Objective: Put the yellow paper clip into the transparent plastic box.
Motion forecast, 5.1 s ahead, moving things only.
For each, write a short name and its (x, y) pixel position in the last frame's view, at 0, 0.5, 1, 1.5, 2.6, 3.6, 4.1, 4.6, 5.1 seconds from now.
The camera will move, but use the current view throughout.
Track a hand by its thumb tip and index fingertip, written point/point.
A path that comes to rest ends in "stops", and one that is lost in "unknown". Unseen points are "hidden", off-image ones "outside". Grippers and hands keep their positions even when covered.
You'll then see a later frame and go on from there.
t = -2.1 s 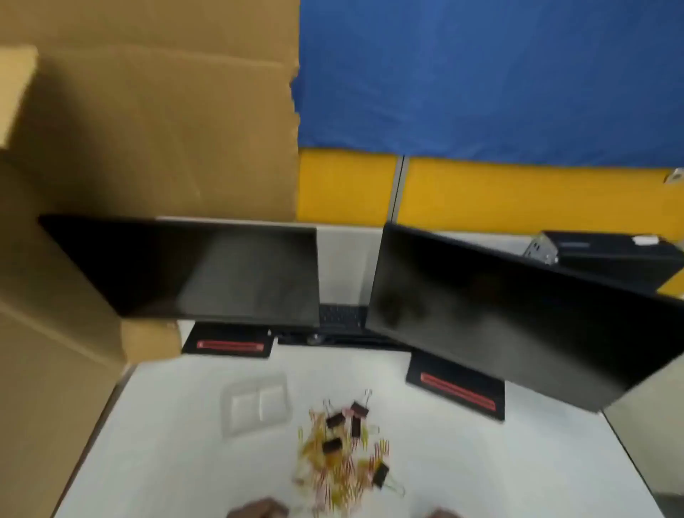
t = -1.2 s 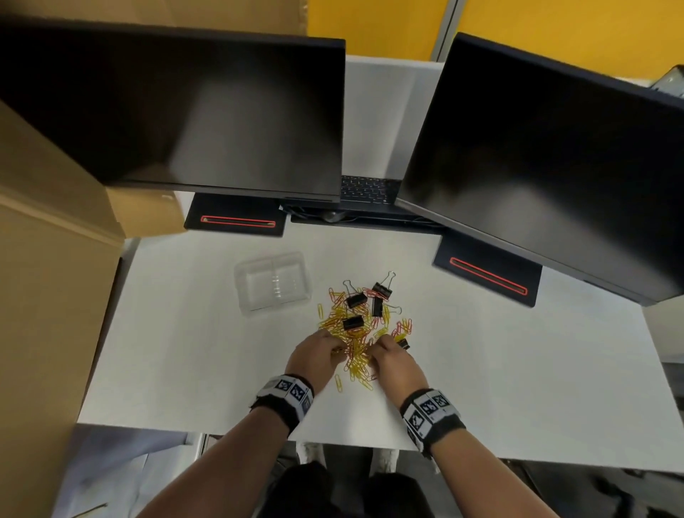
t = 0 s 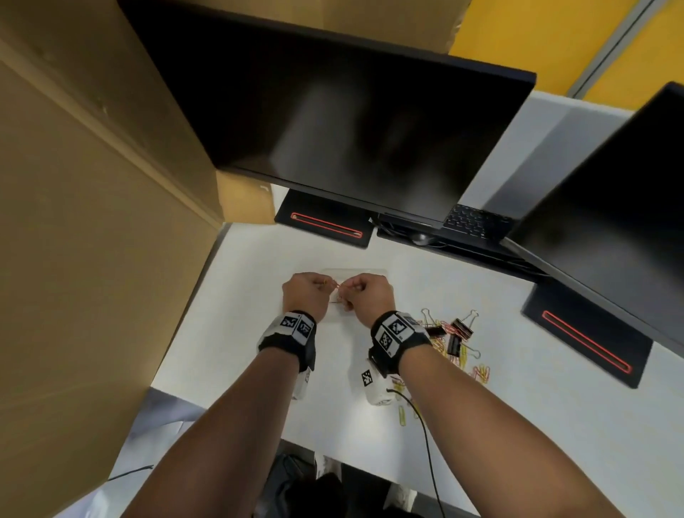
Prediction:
left hand: (331, 283)/(333, 282) (361, 309)/(364, 308) (434, 399)/(418, 376) (419, 376)/(419, 375) (339, 290)/(340, 288) (409, 383)/(404, 372) (424, 407)/(423, 372) (415, 376)/(417, 373) (400, 353)/(401, 350)
right hand: (347, 292)/(343, 294) (420, 325)/(413, 319) (444, 402)/(445, 380) (452, 385)/(446, 387) (361, 295)/(363, 294) (455, 385)/(451, 375) (443, 408)/(448, 386) (454, 398)/(444, 394) (443, 349)/(442, 344)

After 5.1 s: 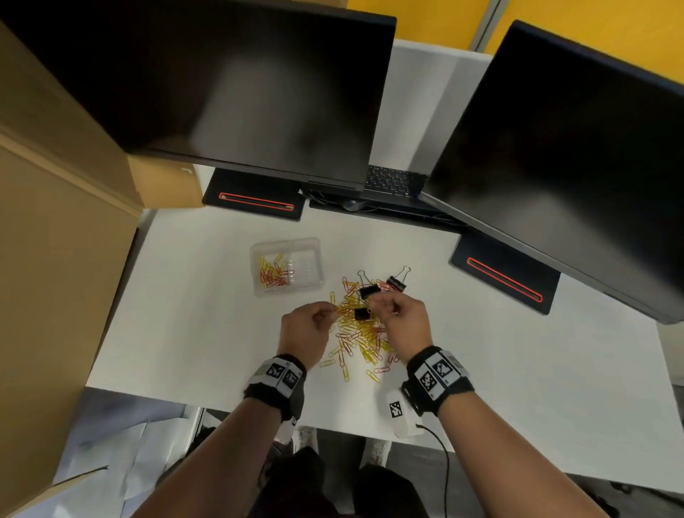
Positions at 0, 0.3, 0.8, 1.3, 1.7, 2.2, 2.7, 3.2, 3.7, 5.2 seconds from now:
black binder clip: (362, 314) (362, 314) (362, 314) (362, 314) (368, 314) (370, 314) (372, 311) (308, 316) stops
black binder clip: hidden hidden hidden (406, 350) (415, 350) (412, 349) (439, 318) (442, 320) stops
left hand: (334, 313)/(335, 310) (267, 263)/(267, 260) (267, 254)/(269, 257) (359, 314)/(357, 300) (373, 314)/(370, 306) (374, 315)/(371, 313) (381, 317)/(374, 306) (317, 319)/(313, 312) (375, 344)/(365, 316) (267, 263)/(268, 257)
right hand: (371, 303)/(371, 299) (298, 261)/(299, 259) (305, 258)/(296, 254) (404, 335)/(412, 322) (405, 356)/(413, 344) (402, 352)/(410, 340) (424, 319)/(439, 309) (429, 322)/(442, 309) (401, 334)/(405, 321) (285, 267)/(284, 262)

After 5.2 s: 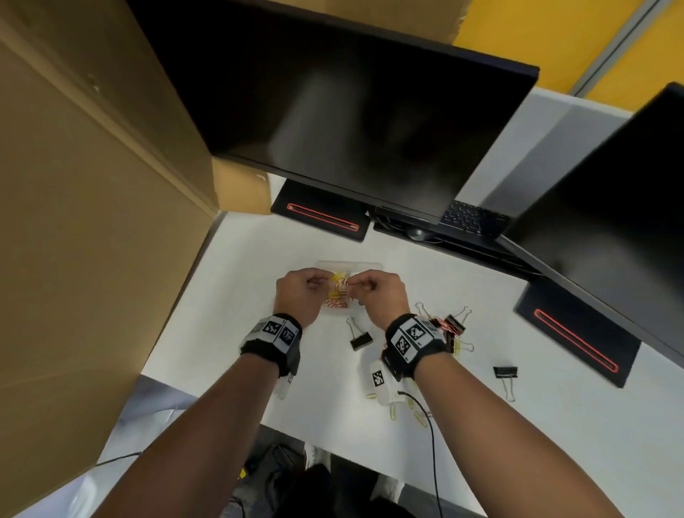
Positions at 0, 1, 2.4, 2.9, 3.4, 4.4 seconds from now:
left hand: (331, 284)/(333, 278) (431, 380)/(431, 357) (422, 376)/(424, 370) (407, 345)/(406, 339) (335, 275)/(333, 272) (410, 366)/(404, 349)
right hand: (349, 291)/(350, 286) (469, 382)/(454, 367) (463, 388)/(459, 384) (442, 350)/(443, 343) (347, 291)/(345, 287) (473, 391)/(472, 376)

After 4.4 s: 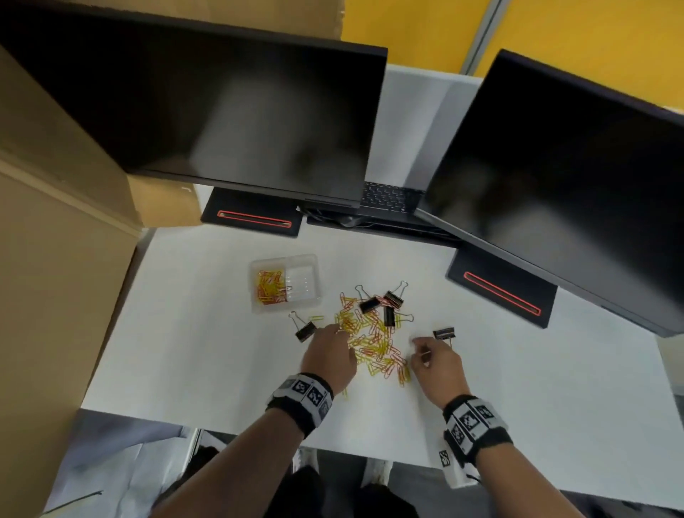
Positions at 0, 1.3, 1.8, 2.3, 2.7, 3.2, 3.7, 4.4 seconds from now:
small bunch of yellow paper clips: hidden hidden hidden hidden hidden hidden (362, 339) (289, 282)
left hand: (352, 345)/(346, 331) (353, 336)/(356, 332) (266, 275)/(267, 273) (297, 287)/(300, 291) (369, 349)/(367, 331) (366, 341)/(365, 333) (363, 345)/(363, 339) (290, 292)/(287, 286)
right hand: (412, 357)/(411, 343) (396, 343)/(392, 333) (289, 285)/(278, 282) (350, 294)/(340, 289) (394, 351)/(399, 336) (389, 349)/(383, 349) (401, 349)/(398, 344) (315, 288)/(314, 281)

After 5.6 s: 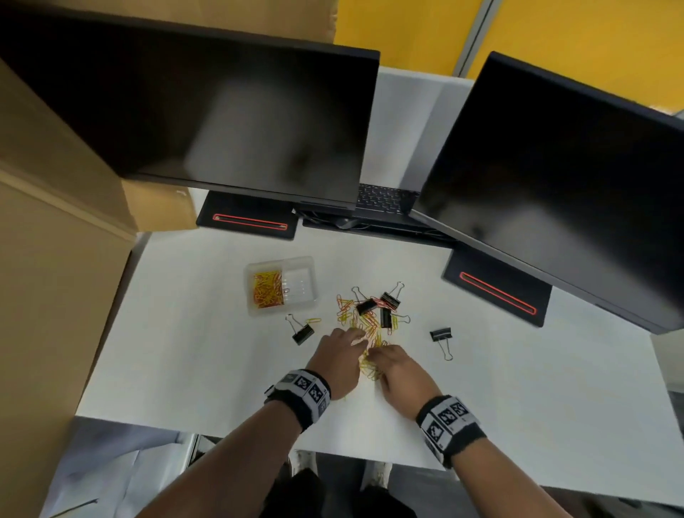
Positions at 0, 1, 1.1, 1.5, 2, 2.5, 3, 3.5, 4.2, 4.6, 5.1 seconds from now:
bunch of yellow and red paper clips: hidden (391, 355) (391, 355) (392, 355) (323, 303) (271, 285) hidden hidden hidden hidden hidden
left hand: (355, 360)/(367, 340) (344, 354)/(348, 352) (344, 355)/(348, 353) (346, 350)/(347, 346) (290, 299)/(287, 295) (246, 265)/(249, 268) (345, 329)/(347, 329) (367, 378)/(368, 349) (356, 349)/(357, 343) (354, 348)/(355, 342) (303, 305)/(303, 301)
right hand: (384, 373)/(366, 356) (397, 361)/(394, 365) (397, 362)/(393, 365) (394, 357)/(396, 353) (323, 303)/(325, 298) (276, 285)/(273, 275) (382, 345)/(373, 342) (392, 378)/(385, 357) (391, 354)/(383, 350) (399, 353)/(393, 351) (340, 305)/(339, 298)

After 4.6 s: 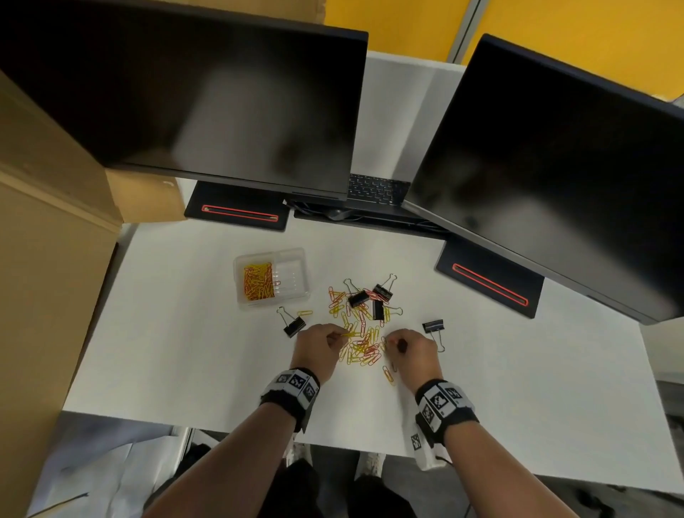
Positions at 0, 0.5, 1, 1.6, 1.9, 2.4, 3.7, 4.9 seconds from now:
left hand: (346, 340)/(347, 334) (294, 297)/(294, 293) (243, 269)/(247, 263) (334, 333)/(343, 329) (347, 359)/(350, 340) (360, 377)/(354, 331) (327, 319)/(327, 313) (324, 306)/(326, 308)
right hand: (392, 345)/(385, 344) (331, 297)/(331, 290) (270, 274)/(264, 264) (385, 345)/(370, 333) (385, 377)/(374, 356) (377, 378)/(382, 343) (352, 312)/(351, 307) (363, 318)/(353, 313)

